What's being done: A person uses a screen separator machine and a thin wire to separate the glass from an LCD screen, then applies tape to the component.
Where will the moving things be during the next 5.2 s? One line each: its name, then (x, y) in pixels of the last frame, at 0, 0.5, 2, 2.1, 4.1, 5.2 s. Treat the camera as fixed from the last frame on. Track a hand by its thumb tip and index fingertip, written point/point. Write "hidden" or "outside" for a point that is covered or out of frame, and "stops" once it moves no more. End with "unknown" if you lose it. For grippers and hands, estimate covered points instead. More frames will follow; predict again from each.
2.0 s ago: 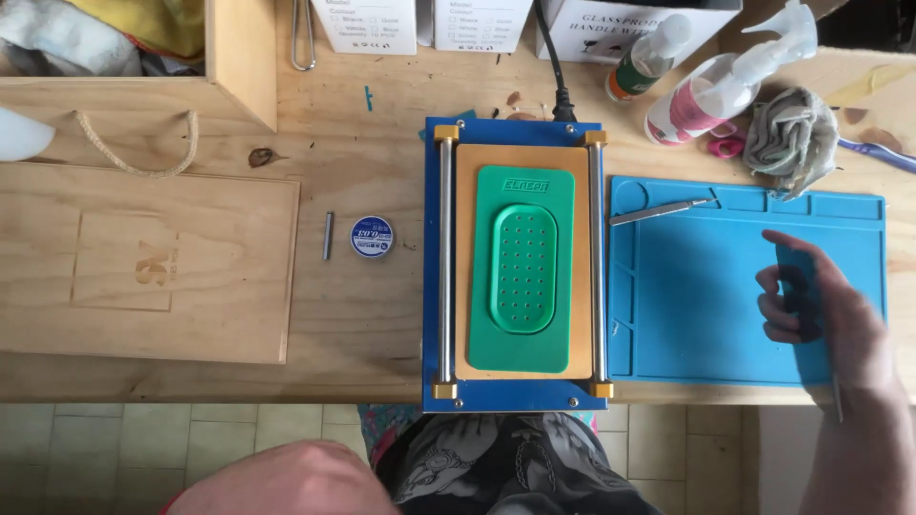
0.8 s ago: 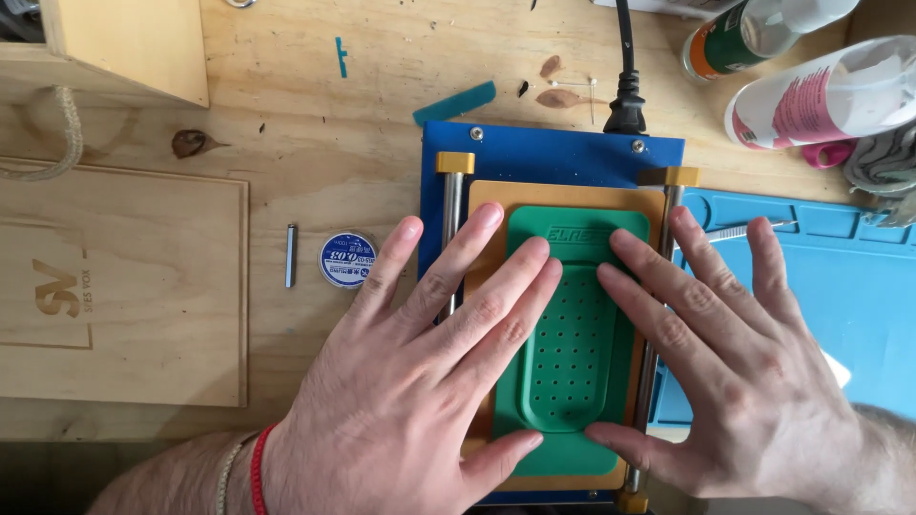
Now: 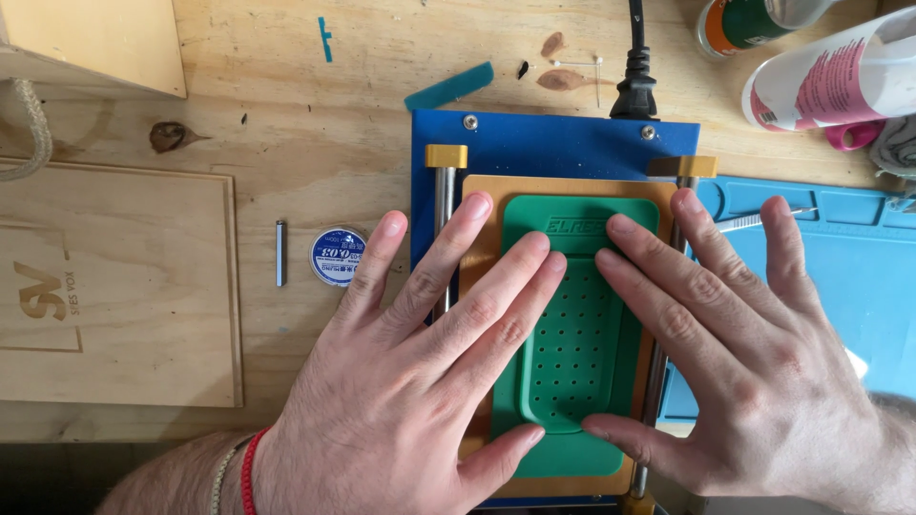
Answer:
phone LCD screen with orange flex cable: (856, 365) hidden (783, 347) (778, 351) (637, 439) (615, 413)
left hand: (540, 433)/(558, 267) (554, 436)/(559, 267) (538, 453)/(534, 291) (552, 497)/(540, 298) outside outside/(576, 474)
right hand: (578, 429)/(608, 260) (604, 449)/(631, 263) (767, 377)/(825, 318) (762, 378)/(823, 324) (799, 188)/(782, 185) (605, 187)/(610, 188)

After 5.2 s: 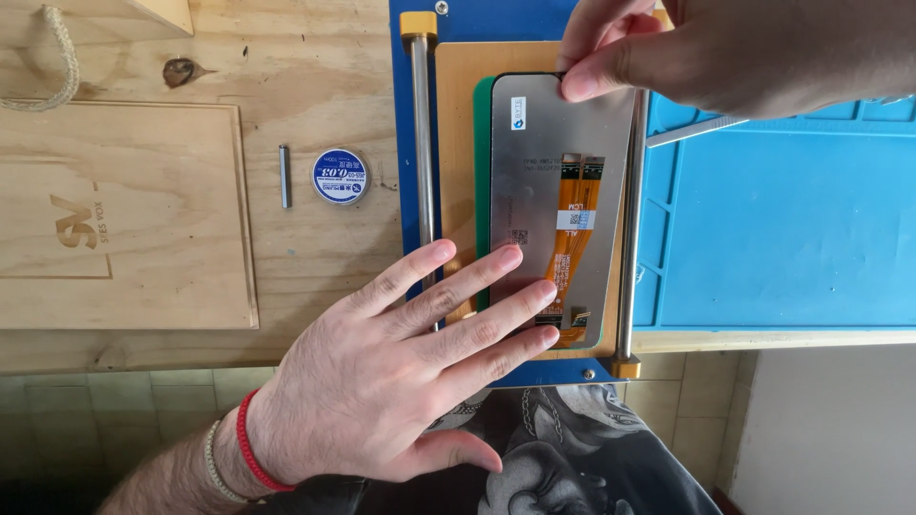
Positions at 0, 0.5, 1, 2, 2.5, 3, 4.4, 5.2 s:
phone LCD screen with orange flex cable: (560, 209) (552, 212) (550, 212) (546, 224) (557, 221) (558, 222) (557, 209) (557, 209)
left hand: (512, 471)/(551, 327) (511, 460)/(549, 327) (513, 458)/(549, 325) (541, 461)/(565, 302) (524, 318)/(526, 144) (533, 314)/(516, 157) (532, 311)/(513, 163) (519, 303)/(526, 163)

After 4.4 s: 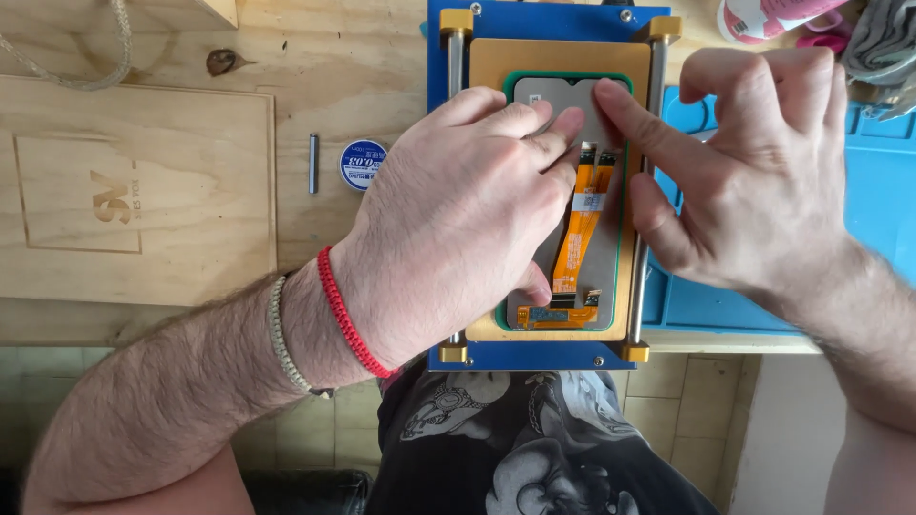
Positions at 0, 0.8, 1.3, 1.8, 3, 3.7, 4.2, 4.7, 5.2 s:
left hand: (554, 302)/(543, 160) (541, 295)/(556, 161) (551, 302)/(543, 167) (572, 278)/(573, 141) (539, 300)/(582, 150) (543, 292)/(594, 103) (539, 268)/(550, 272) (538, 264)/(555, 259) (533, 277)/(558, 81)
right hand: (634, 165)/(603, 81) (463, 363)/(487, 362) (659, 332)/(645, 239) (663, 190)/(620, 112) (660, 226)/(622, 172) (671, 152)/(598, 92) (692, 161)/(617, 103) (589, 206)/(543, 115) (590, 225)/(563, 147)

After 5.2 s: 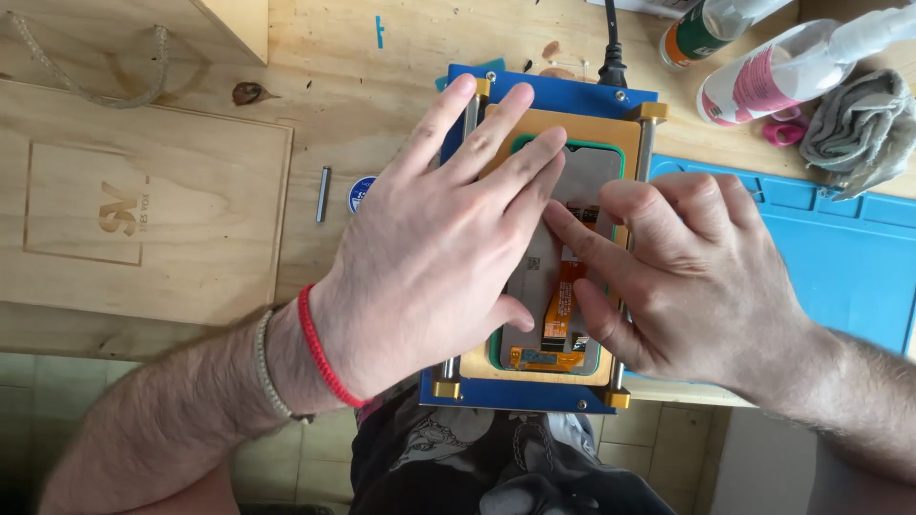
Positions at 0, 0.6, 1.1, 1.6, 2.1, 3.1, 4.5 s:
left hand: (520, 324)/(555, 154) (517, 269)/(546, 158) (536, 297)/(542, 157) (532, 300)/(545, 155) (527, 323)/(541, 174) (529, 341)/(540, 193) (533, 342)/(533, 188)
right hand: (576, 281)/(556, 209) (555, 379)/(534, 296) (548, 312)/(528, 229) (551, 315)/(537, 258) (669, 369)/(635, 283) (630, 205)/(557, 142) (639, 267)/(608, 180)

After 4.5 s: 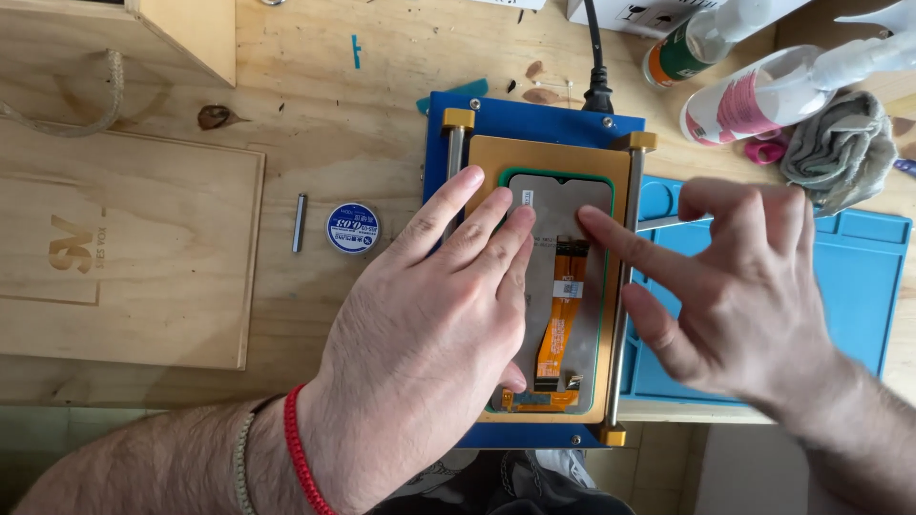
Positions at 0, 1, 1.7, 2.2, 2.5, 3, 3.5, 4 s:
small metal rod: (299, 223) (299, 223) (299, 223) (299, 223) (299, 223) (328, 330) (358, 441) (308, 380)
crumpled gray cloth: (839, 147) (839, 147) (839, 147) (839, 147) (839, 147) (839, 147) (839, 147) (834, 169)
left hand: (521, 382)/(518, 225) (518, 353)/(507, 264) (524, 380)/(526, 224) (160, 406)/(195, 431) (267, 328)/(298, 325) (286, 205)/(292, 207) (368, 465)/(388, 401) (302, 377)/(330, 347)
right hand: (629, 309)/(594, 214) (632, 437)/(583, 357) (582, 354)/(542, 288) (816, 355)/(771, 365) (782, 321)/(784, 297) (775, 322)/(798, 316) outside (825, 188)/(864, 151)

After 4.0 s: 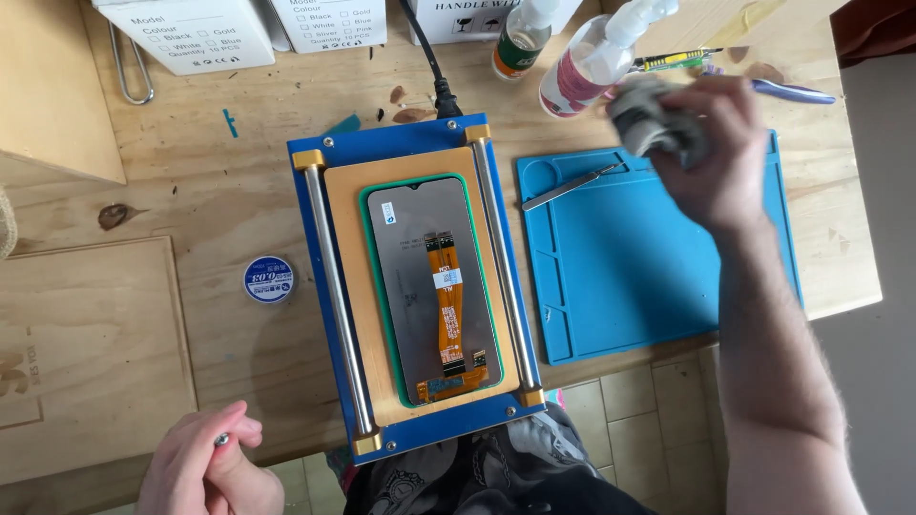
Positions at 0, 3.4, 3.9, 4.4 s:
small metal rod: (222, 441) (291, 337) (284, 326) (261, 451)
crumpled gray cloth: (655, 120) (578, 154) stops
yellow and black pry tool: (673, 60) hidden hidden (695, 120)
left hand: (210, 439)/(240, 405) (281, 344)/(294, 333) (283, 331)/(286, 323) (255, 434)/(276, 421)

